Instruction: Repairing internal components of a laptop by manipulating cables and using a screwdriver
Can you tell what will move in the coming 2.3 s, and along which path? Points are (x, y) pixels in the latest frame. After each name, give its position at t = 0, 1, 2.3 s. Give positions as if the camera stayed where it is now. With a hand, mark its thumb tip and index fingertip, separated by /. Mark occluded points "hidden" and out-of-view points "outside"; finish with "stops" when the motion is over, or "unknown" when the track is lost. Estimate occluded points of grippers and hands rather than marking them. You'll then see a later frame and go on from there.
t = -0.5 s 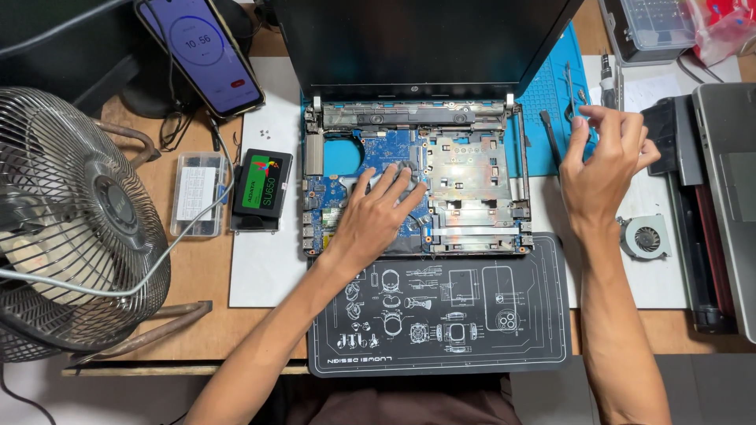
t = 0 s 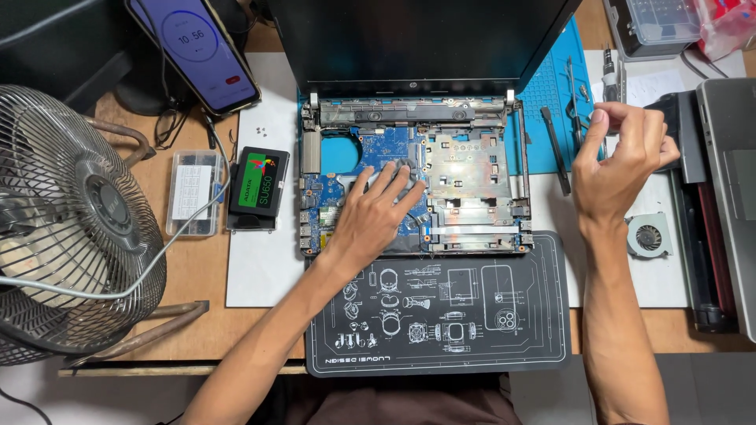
tiny screw: (595, 107) (531, 134) (424, 180)
left hand: (383, 204)/(420, 182) (389, 207)/(421, 183) (400, 204)/(419, 185)
right hand: (603, 115)/(597, 112) (535, 139)/(533, 138) (430, 188)/(427, 178)

